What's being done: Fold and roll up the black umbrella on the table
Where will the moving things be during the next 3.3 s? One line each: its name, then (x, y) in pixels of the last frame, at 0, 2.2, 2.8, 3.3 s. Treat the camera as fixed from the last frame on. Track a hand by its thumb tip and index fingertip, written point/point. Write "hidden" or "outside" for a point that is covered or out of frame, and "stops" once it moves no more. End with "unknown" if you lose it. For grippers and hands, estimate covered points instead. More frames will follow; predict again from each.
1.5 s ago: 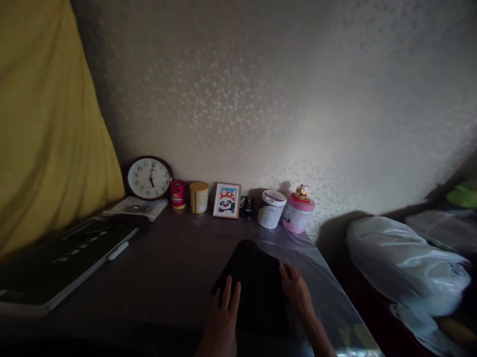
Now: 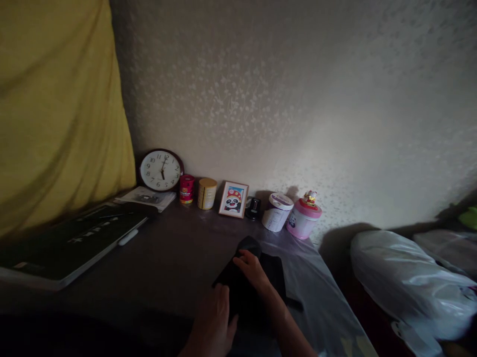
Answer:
left hand: (230, 313)/(228, 290) (228, 328)/(239, 283) (233, 323)/(239, 282) (230, 314)/(232, 289)

